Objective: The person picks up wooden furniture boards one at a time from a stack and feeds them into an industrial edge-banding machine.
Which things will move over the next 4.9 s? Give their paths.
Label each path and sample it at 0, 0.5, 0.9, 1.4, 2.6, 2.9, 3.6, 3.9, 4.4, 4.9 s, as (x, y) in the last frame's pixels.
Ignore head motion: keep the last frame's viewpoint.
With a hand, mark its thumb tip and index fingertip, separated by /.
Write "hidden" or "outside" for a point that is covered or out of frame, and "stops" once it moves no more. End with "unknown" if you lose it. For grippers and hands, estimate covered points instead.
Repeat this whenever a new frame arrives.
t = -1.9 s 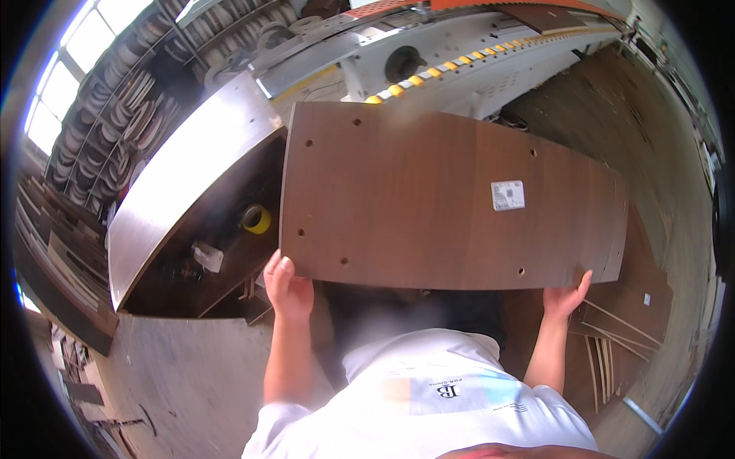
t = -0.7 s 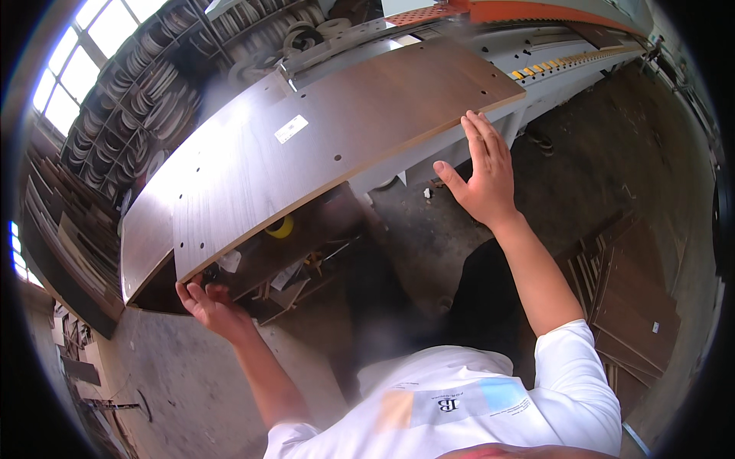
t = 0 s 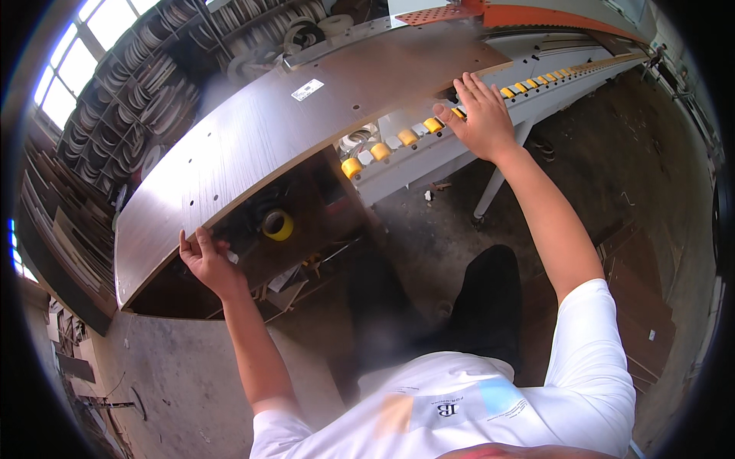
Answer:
brown board with label and several drilled holes: (316, 109) (342, 94) (394, 68) (678, 148) (678, 148) (678, 148) (678, 148) hidden hidden hidden
long narrow brown board with label: (637, 316) (637, 316) (637, 316) (637, 316) (644, 323) (627, 326) (605, 324) (578, 303) (518, 242) (398, 163)
left hand: (199, 230)/(186, 228) (227, 207)/(210, 207) (278, 170)/(257, 169) (372, 253)/(370, 244) (413, 287)/(419, 279) (477, 313)/(481, 308) (489, 311)/(492, 301) (452, 293)/(461, 275) (320, 269)/(344, 237) (266, 255)/(294, 241)
right hand: (437, 111)/(461, 79) (460, 92)/(488, 68) (497, 117)/(504, 94) (504, 309)/(518, 291) (576, 325)/(569, 323) (568, 333)/(559, 326) (563, 347)/(554, 331) (600, 371)/(599, 357) (621, 325)/(615, 303) (574, 201)/(562, 187)

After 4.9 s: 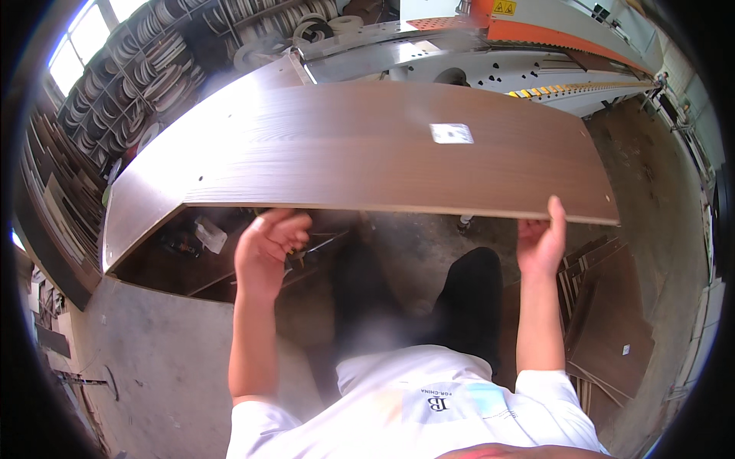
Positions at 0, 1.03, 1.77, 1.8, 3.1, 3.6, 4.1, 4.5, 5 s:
long narrow brown board with label: (396, 147) (336, 94) (379, 72) (381, 71) (580, 70) stops
medium brown board with label: (609, 333) (609, 333) (609, 333) (609, 333) (616, 340) (618, 344) (587, 344) (578, 335) (560, 318)
left hand: (262, 220)/(290, 211) (365, 112)/(363, 88) (431, 94)/(425, 71) (434, 93)/(429, 71) (389, 299)/(385, 294) (397, 295)/(395, 288) (392, 292)/(391, 286) (472, 308)/(474, 302) (463, 298)/(469, 292)
right hand: (558, 199)/(547, 187) (461, 267)/(474, 252) (457, 264)/(469, 252) (458, 265)/(469, 252) (566, 362)/(558, 363) (571, 356)/(563, 361) (554, 367)/(547, 360) (541, 359)/(535, 351) (562, 383)/(560, 367)

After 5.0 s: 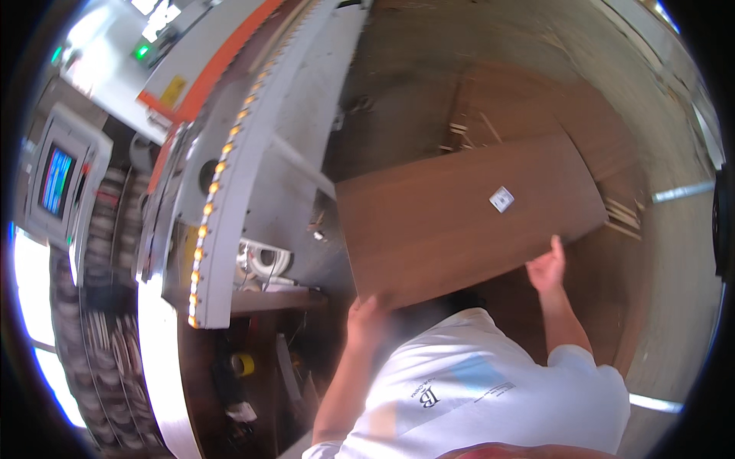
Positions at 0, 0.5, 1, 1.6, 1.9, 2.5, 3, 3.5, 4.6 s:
medium brown board with label: (471, 216) (398, 231) (261, 261) (170, 319) (165, 321) (163, 305) (178, 264) (257, 59) (257, 59)
plain brown wooden board: (563, 115) (563, 115) (563, 115) (563, 115) (563, 115) (563, 115) (563, 115) (563, 115) (563, 144)
left hand: (374, 300)/(380, 284) (310, 352)/(314, 324) (232, 402)/(225, 381) (208, 429)/(208, 411) (222, 438)/(222, 425) (203, 419)/(213, 409) (198, 384)/(210, 369) (216, 342)/(231, 327) (359, 326)/(354, 321)
right hand: (557, 235)/(539, 227) (551, 224)/(531, 217) (429, 157)/(404, 155) (225, 217)/(241, 216) (243, 259)/(225, 220) (220, 253)/(216, 200) (223, 197)/(229, 151) (331, 221)/(322, 193) (536, 208)/(552, 206)

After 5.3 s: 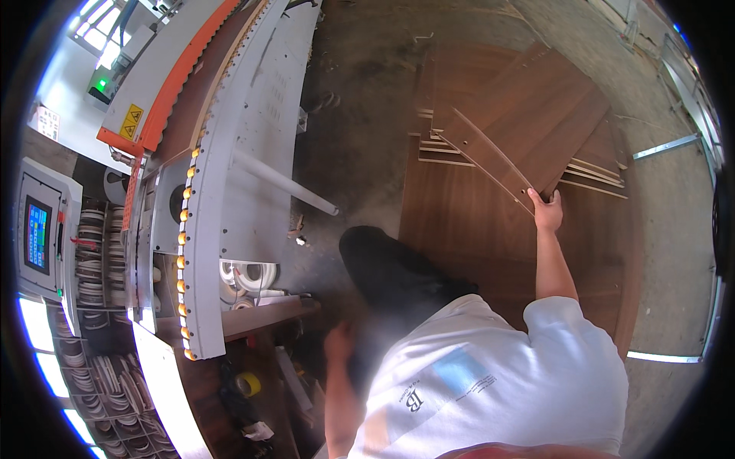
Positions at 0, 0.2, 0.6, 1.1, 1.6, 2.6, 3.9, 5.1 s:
plain brown wooden board: (537, 118) (547, 119) (549, 117) (534, 161) (491, 183) (345, 229) (205, 319) (186, 241)
left hand: (352, 327)/(348, 324) (353, 328)/(348, 323) (354, 327)/(349, 323) (380, 301)/(382, 295) (430, 283)/(433, 266) (313, 408)/(302, 378) (250, 455)/(240, 456) (213, 370)/(199, 370)
right hand: (530, 190)/(556, 191) (550, 193)/(553, 191) (562, 185)/(561, 186) (520, 247)/(516, 246) (486, 258)/(465, 262) (482, 202)/(449, 204) (237, 308)/(209, 262) (247, 239)/(234, 200)

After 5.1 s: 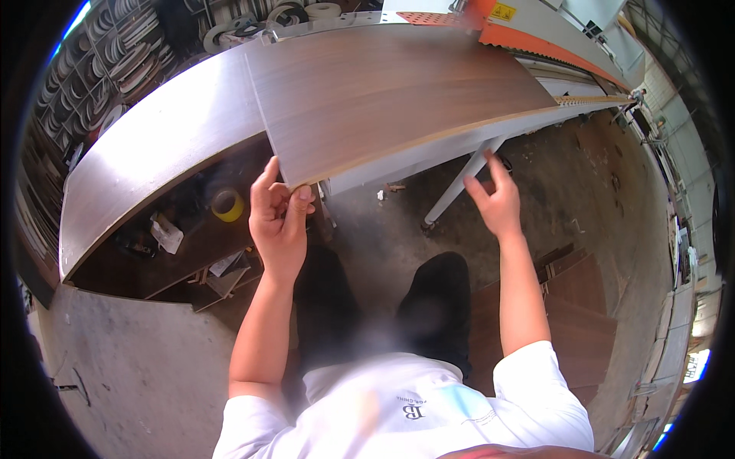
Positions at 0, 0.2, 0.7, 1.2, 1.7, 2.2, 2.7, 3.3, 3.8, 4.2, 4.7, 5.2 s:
plain brown wooden board: (396, 92) (599, 106) (599, 106) (599, 106) (599, 106) (599, 106) (599, 106) (599, 106) (599, 106) (599, 106) hidden hidden
wide brown board with corner holes: (574, 327) (574, 327) (574, 327) (576, 345) (571, 341) (564, 342) (537, 332) (499, 282) (414, 199) (337, 146) (323, 125) (337, 109)
left hand: (302, 188)/(286, 164) (314, 213)/(310, 200) (365, 306)/(366, 294) (361, 306)/(364, 294) (365, 304)/(368, 294) (473, 353)/(468, 350) (430, 339)/(440, 320) (313, 340)/(343, 302) (189, 333)/(197, 287) (119, 296)/(129, 276) (155, 288)/(175, 261) (170, 254)/(193, 248)
right hand: (467, 183)/(488, 155) (456, 258)/(470, 238) (503, 331)/(511, 326) (530, 383)/(520, 382) (504, 363)/(496, 355) (482, 366)/(465, 350) (524, 391)/(519, 376) (536, 359)/(527, 339) (528, 268)/(506, 242) (456, 182)/(429, 174) (431, 197)/(471, 154) (421, 180)/(474, 140)

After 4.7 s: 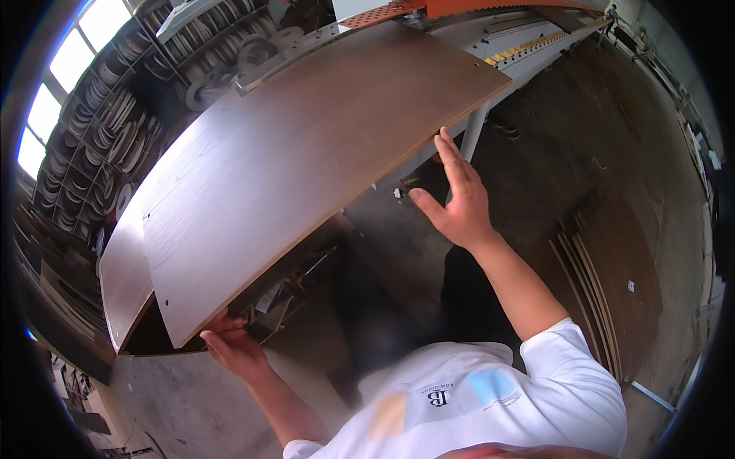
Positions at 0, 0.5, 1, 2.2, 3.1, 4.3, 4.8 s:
wide brown board with corner holes: (304, 155) (315, 134) (309, 92) (404, 18) stops
wide brown board with label: (618, 273) (618, 273) (618, 273) (653, 299) (662, 288) stops
left hand: (200, 336)/(212, 310) (206, 305)/(225, 295) (212, 274)/(233, 261) (394, 324)/(390, 314) (371, 319)/(369, 313) (338, 347)/(342, 346) (323, 338)/(326, 336)
right hand: (418, 190)/(442, 137) (406, 176)/(446, 120) (454, 143)/(480, 102) (594, 315)/(584, 315) (548, 295)/(556, 292) (456, 376)/(476, 369) (324, 432)/(316, 433)

